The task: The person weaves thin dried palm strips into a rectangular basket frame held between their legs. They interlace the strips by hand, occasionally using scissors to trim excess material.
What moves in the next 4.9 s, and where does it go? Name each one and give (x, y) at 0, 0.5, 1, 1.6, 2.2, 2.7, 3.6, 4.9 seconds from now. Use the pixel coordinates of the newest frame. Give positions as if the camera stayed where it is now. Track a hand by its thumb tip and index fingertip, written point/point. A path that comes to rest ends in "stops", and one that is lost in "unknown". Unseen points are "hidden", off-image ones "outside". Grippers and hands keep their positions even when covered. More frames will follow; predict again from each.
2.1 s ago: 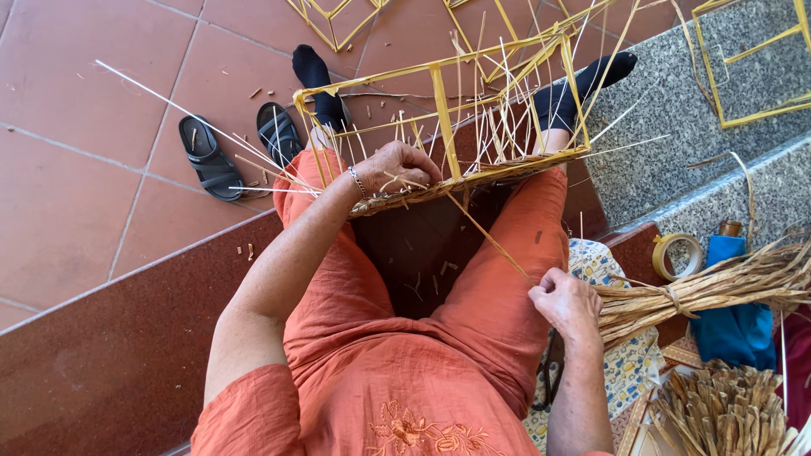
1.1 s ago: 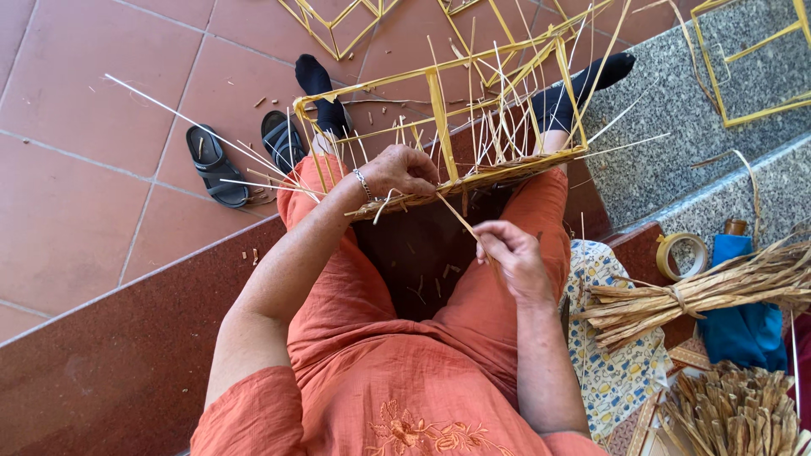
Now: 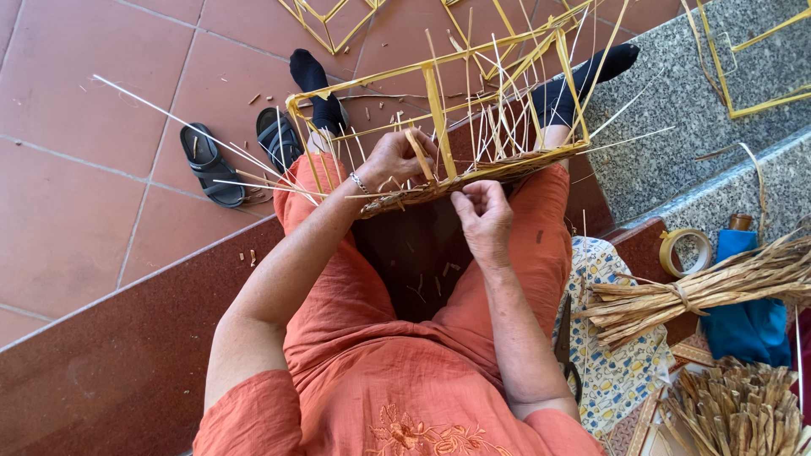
thin dried palm strip: (421, 157) (426, 160) (420, 169) (483, 214) (488, 231) (463, 218) (408, 180) (418, 181)
left hand: (432, 161)/(433, 155) (438, 186)/(436, 173) (437, 182)/(438, 171) (418, 186)/(438, 186) (424, 172)/(428, 183) (420, 169)/(432, 162) (430, 170)/(436, 159) (436, 179)/(436, 171)
right hand: (457, 191)/(467, 190) (443, 188)/(456, 193) (440, 195)/(451, 194) (526, 240)/(526, 244) (442, 208)/(449, 206) (470, 233)/(468, 218) (467, 191)/(460, 192) (449, 196)/(451, 197)

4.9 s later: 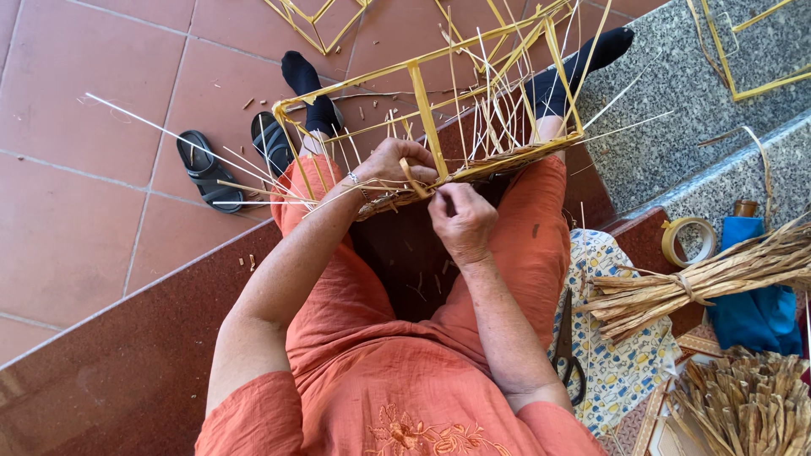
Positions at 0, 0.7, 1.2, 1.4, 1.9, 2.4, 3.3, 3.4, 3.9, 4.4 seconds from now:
thin dried palm strip: (413, 180) (471, 220) (449, 206) (474, 216) (449, 189) (430, 172) (421, 168) (419, 171) (475, 204) (462, 199)
left hand: (433, 176)/(432, 168) (415, 172)/(434, 178) (417, 177)/(435, 183) (414, 174)/(431, 181) (430, 170)/(431, 131) (427, 172)/(433, 167) (435, 175)/(431, 168) (434, 176)/(432, 170) (430, 177)/(431, 171) (430, 184)/(431, 178)
right hand: (444, 194)/(447, 194) (506, 250)/(519, 223) (452, 209)/(456, 212) (481, 213)/(478, 205) (465, 196)/(464, 220) (449, 191)/(454, 187) (432, 189)/(443, 186) (432, 190)/(442, 186) (514, 217)/(511, 223) (463, 213)/(471, 194)

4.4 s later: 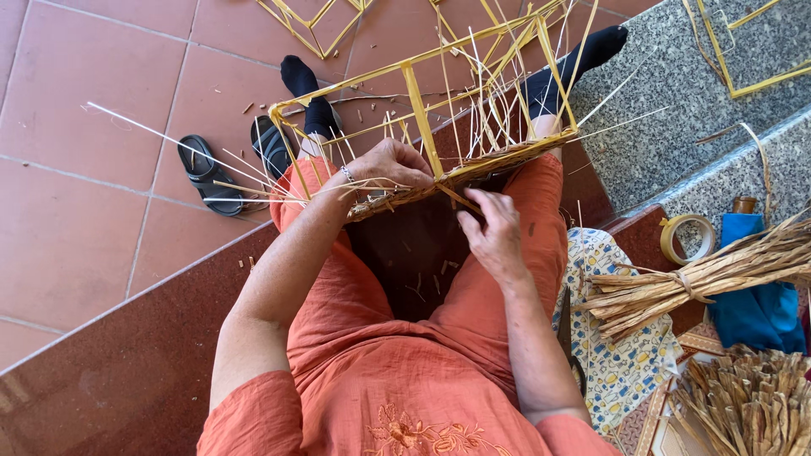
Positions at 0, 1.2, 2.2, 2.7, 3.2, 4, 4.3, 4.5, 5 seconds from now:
thin dried palm strip: (460, 199) (423, 167) (441, 158) (436, 164) (449, 184) (449, 182) (454, 193) (456, 195) (449, 193)
left hand: (428, 184)/(428, 178) (438, 156)/(445, 150) (440, 166)/(441, 153) (446, 172)/(449, 161) (436, 171)/(450, 164) (438, 184)/(442, 172) (436, 184)/(440, 175) (439, 182)/(443, 174) (436, 182)/(456, 166)
right hand: (461, 213)/(468, 193) (471, 175)/(466, 180) (446, 178)/(459, 181) (444, 186)/(451, 183) (468, 201)/(472, 204) (438, 200)/(454, 185) (465, 206)/(465, 201) (467, 207)/(464, 207) (452, 209)/(454, 209)

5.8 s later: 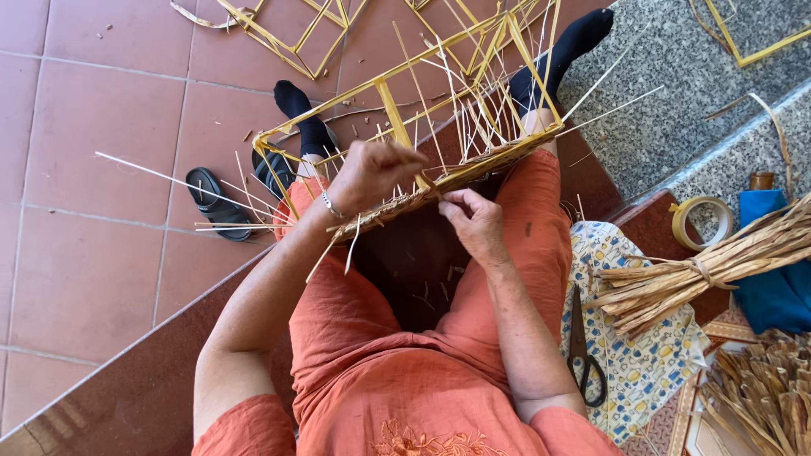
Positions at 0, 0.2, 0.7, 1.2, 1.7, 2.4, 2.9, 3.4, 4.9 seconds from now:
thin dried palm strip: (426, 181) (431, 183) (435, 191) (433, 168) (434, 166) (439, 167) (437, 183) (468, 197) (441, 172)
left hand: (418, 166)/(423, 156) (408, 141)/(384, 73) (402, 145)/(410, 125) (431, 171)/(429, 159) (434, 174)/(436, 165) (433, 171)/(431, 169) (436, 173)/(436, 172) (436, 189)/(436, 180) (433, 167)/(435, 160)
right hand: (442, 204)/(444, 199) (444, 209)/(447, 206) (440, 185)/(448, 189) (439, 185)/(447, 191) (438, 183)/(450, 186) (441, 182)/(449, 181) (458, 187)/(458, 191) (493, 216)/(500, 195) (445, 175)/(446, 179)

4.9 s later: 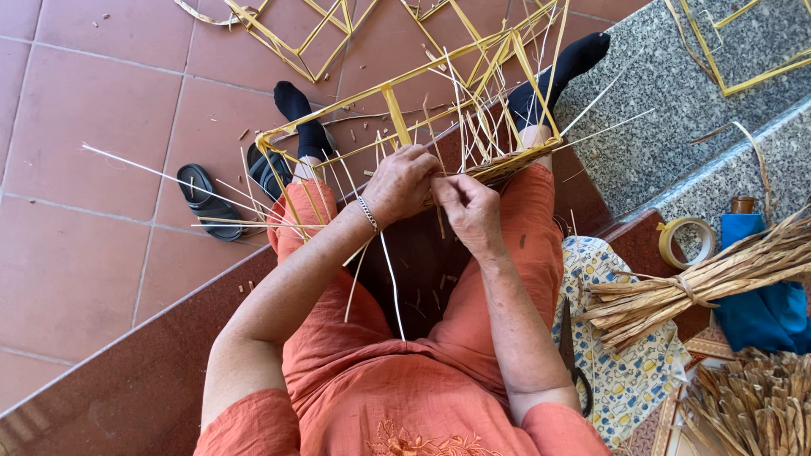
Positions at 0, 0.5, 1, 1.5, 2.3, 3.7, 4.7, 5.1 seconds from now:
thin dried palm strip: (438, 181) (438, 168) (440, 176) (443, 182) (445, 187) (456, 201) (451, 168) (447, 181)
left hand: (431, 176)/(433, 168) (442, 166)/(444, 164) (445, 173)/(444, 168) (438, 183)/(441, 176) (436, 181)/(450, 179) (440, 177)/(445, 176) (439, 169)/(445, 159) (442, 183)/(448, 172)
right hand: (442, 184)/(443, 188) (454, 191)/(463, 191) (449, 191)/(458, 193) (448, 194)/(457, 192) (452, 193)/(458, 195) (460, 217)/(463, 210) (465, 190)/(466, 188) (451, 187)/(462, 188)

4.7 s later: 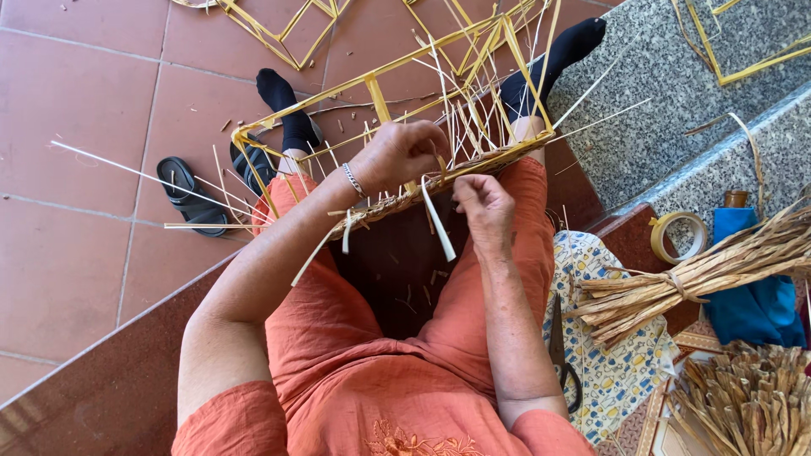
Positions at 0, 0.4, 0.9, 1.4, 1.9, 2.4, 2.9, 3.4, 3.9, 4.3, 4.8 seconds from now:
thin dried palm strip: (441, 162) (437, 175) (443, 174) (437, 175) (436, 175) (434, 188) (464, 194) (454, 168) (440, 176) stops
left hand: (429, 163)/(435, 153) (432, 177)/(438, 165) (434, 176)/(433, 164) (434, 178)/(444, 170) (432, 177)/(441, 168) (425, 181)/(440, 177) (441, 175)/(446, 167) (443, 158)/(442, 137) (433, 170)/(439, 162) (423, 154)/(435, 149) (432, 169)/(441, 160)
right hand: (456, 184)/(457, 182) (441, 181)/(453, 181) (440, 181)/(453, 182) (441, 187)/(447, 188) (438, 188)/(449, 182) (444, 202)/(447, 205) (488, 203)/(483, 209) (462, 172)/(463, 172) (447, 176)/(454, 181) (445, 177)/(453, 184) (442, 177)/(445, 184)

